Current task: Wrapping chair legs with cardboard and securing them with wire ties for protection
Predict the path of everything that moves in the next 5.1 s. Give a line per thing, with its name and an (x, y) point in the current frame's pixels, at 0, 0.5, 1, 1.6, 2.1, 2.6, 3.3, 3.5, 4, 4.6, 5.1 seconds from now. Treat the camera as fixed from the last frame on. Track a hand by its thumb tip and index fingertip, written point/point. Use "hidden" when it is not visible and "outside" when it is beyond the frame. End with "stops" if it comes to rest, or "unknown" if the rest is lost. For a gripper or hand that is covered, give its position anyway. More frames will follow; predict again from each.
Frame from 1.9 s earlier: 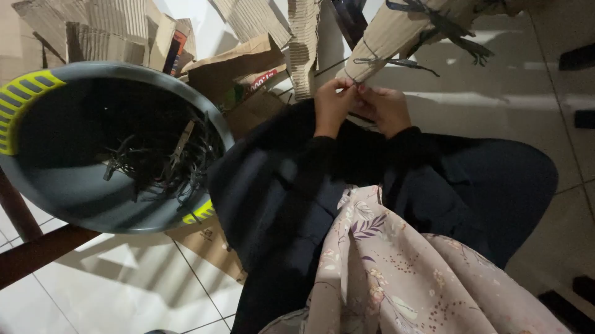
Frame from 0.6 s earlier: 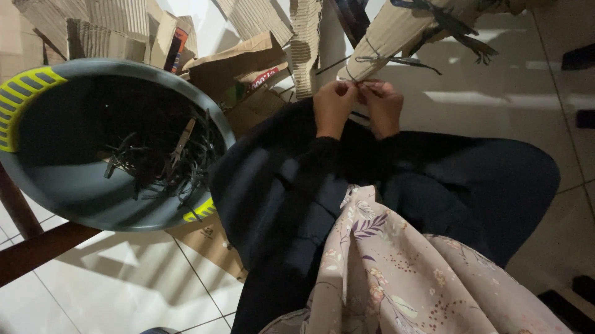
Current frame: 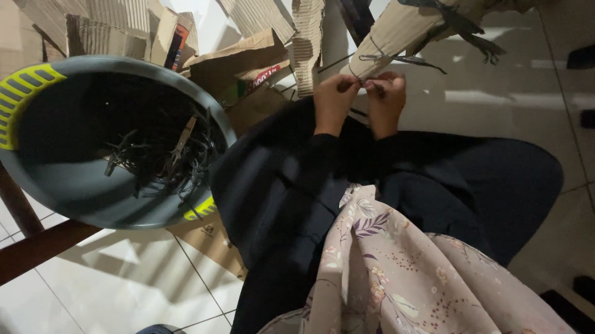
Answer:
dark wooden slat-back chair: (409, 17) (409, 17) (409, 17) (409, 17) (409, 17) (409, 17) outside outside outside outside outside
black wire tie: (360, 113) (359, 113) (363, 115) (378, 120) (359, 109) (387, 88) hidden hidden hidden hidden (353, 137)
left hand: (359, 83)/(357, 80) (360, 81)/(360, 80) (354, 84)/(353, 84) (345, 87)/(344, 82) (348, 104)/(347, 101) (351, 92)/(351, 86) outside outside outside (353, 11)/outside (342, 62)/(320, 31)
right hand: (367, 79)/(382, 75) (366, 79)/(375, 76) (376, 83)/(377, 85) (398, 89)/(403, 83) (373, 109)/(373, 108) (389, 88)/(392, 87) (376, 38)/(426, 14) (373, 42)/(420, 15) (363, 54)/(409, 24) (372, 79)/(401, 58) (383, 126)/(397, 102)

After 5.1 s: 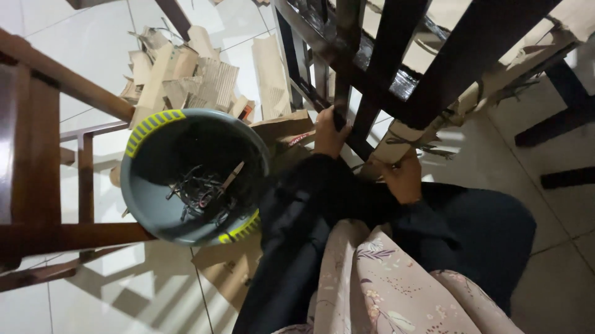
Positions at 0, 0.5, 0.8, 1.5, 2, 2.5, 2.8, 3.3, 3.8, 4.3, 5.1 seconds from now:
dark wooden slat-back chair: (400, 65) (393, 59) (403, 57) (393, 70) (398, 75) (410, 83) (407, 79) (372, 70) (380, 61) (404, 65) (426, 69)
black wire tie: (359, 167) (360, 164) (371, 155) (383, 164) (403, 171) (386, 167) (379, 163) (402, 167) (423, 142) (445, 129) (400, 138)
left hand: (350, 125)/(335, 106) (354, 123)/(339, 107) (366, 120)/(349, 101) (368, 133)/(356, 115) (380, 148)/(374, 126) (301, 98)/(276, 86) (309, 100)/(296, 91) (298, 118)/(279, 113) (317, 115)/(299, 108) (357, 120)/(339, 107) (388, 145)/(387, 129)
right hand: (379, 157)/(388, 142) (380, 154)/(400, 144) (407, 144)/(420, 138) (425, 154)/(435, 153) (451, 156)/(452, 157) (442, 168)/(462, 154) (445, 163)/(445, 164) (434, 142)/(442, 148) (456, 110)/(462, 103) (455, 109)/(473, 109) (415, 141)/(406, 135)

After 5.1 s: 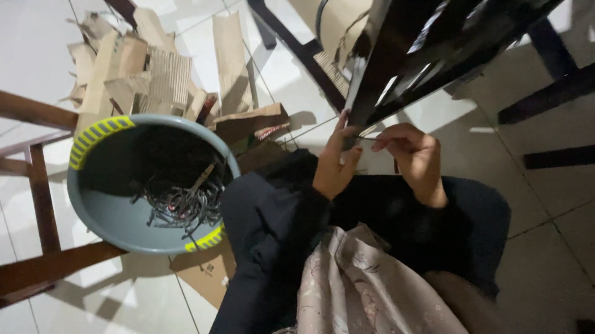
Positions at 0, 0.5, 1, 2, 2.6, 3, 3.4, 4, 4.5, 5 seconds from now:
dark wooden slat-back chair: (409, 42) outside stops
long corrugated cardboard strip: (232, 65) (232, 65) (232, 65) (214, 55) (299, 151) (331, 159) (378, 164) (359, 141) (337, 113) (325, 94)
black wire tie: (372, 139) (326, 168) hidden hidden (314, 216) (348, 212) (401, 206) (395, 183) (369, 154) (369, 160)
left hand: (360, 147)/(358, 128) (313, 169)/(310, 172) (274, 159)/(271, 151) (265, 138)/(254, 121) (288, 189)/(296, 186) (328, 188)/(332, 188) (377, 188)/(384, 186) (339, 133)/(355, 120) (318, 95)/(315, 77) (321, 103)/(291, 90)
right hand: (388, 141)/(377, 136) (335, 150)/(325, 147) (262, 120)/(264, 108) (253, 92)/(259, 97) (326, 148)/(331, 158) (364, 178)/(373, 135) (382, 147)/(388, 145) (368, 136)/(378, 131) (363, 105)/(361, 100) (364, 105)/(379, 104)

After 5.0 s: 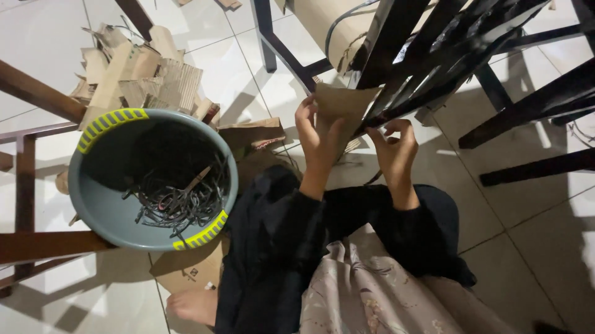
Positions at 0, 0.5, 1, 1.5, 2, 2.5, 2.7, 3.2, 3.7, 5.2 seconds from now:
long corrugated cardboard strip: (344, 113) (357, 114) (359, 105) (360, 108) (360, 111) (356, 116) (356, 118) stops
black wire tie: (376, 176) (357, 152) (358, 142) (367, 138) (374, 135) (366, 140) (373, 136) (363, 138) (404, 122) (374, 124)
left hand: (343, 119)/(316, 107) (338, 119)/(341, 118) (347, 118)/(347, 116) (357, 129)/(360, 131) (374, 152)/(369, 141) (357, 132)/(359, 138) (357, 130)/(359, 135) (361, 131)/(360, 135) (339, 120)/(345, 121) (327, 105)/(319, 93)
right hand: (373, 127)/(386, 127) (376, 125)/(379, 122) (364, 108)/(376, 101) (384, 106)/(385, 110) (396, 100)/(389, 106) (370, 141)/(369, 144) (391, 140)/(394, 144) (364, 142)/(365, 138) (421, 132)/(425, 132) (391, 101)/(392, 113)

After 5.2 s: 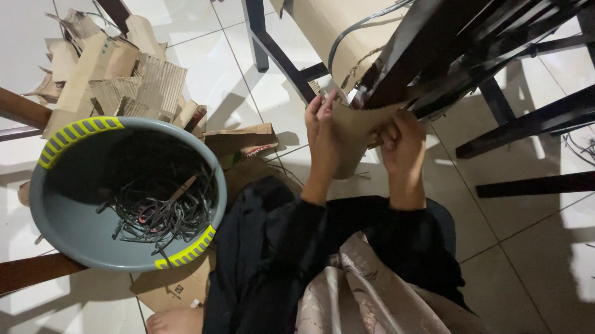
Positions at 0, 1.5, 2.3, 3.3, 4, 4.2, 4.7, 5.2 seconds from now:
long corrugated cardboard strip: (355, 135) (354, 137) (353, 143) (348, 142) (344, 139) (342, 138) (348, 136) (346, 135)
black wire tie: (377, 137) (394, 146) (384, 131) (342, 108) (330, 111) (331, 116) (342, 121) (348, 115)
left hand: (326, 115)/(318, 100) (339, 112)/(333, 92) (333, 113)/(325, 93) (323, 112)/(322, 108) (320, 113)/(318, 111) (317, 116)/(314, 111) (338, 124)/(332, 134) (340, 128)/(343, 138)
right hand: (395, 112)/(397, 126) (405, 112)/(400, 114) (400, 112)/(388, 120) (355, 146)/(381, 117) (343, 118)/(390, 110) (346, 93)/(394, 91) (350, 107)/(389, 111) (370, 112)/(365, 120)

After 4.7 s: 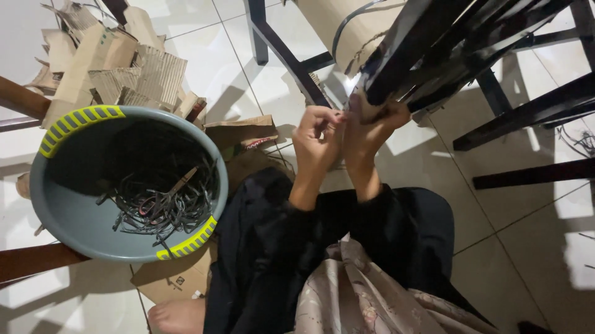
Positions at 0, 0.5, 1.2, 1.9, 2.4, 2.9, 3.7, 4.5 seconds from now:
black wire tie: (346, 109) (353, 104) (355, 106) (357, 112) (346, 109) (359, 124) (363, 119) (365, 115)
left hand: (343, 113)/(337, 123) (345, 116)/(348, 126) (346, 113)/(354, 110) (349, 104)/(354, 111) (342, 120)/(337, 128) (359, 130)/(356, 129) (374, 120)/(376, 122) (363, 114)/(362, 115)
right hand: (352, 98)/(391, 102) (372, 102)/(367, 111) (359, 117)/(356, 114) (360, 131)/(366, 121) (358, 117)/(354, 106) (374, 132)/(378, 127) (379, 141)/(383, 131) (376, 121)/(366, 123)

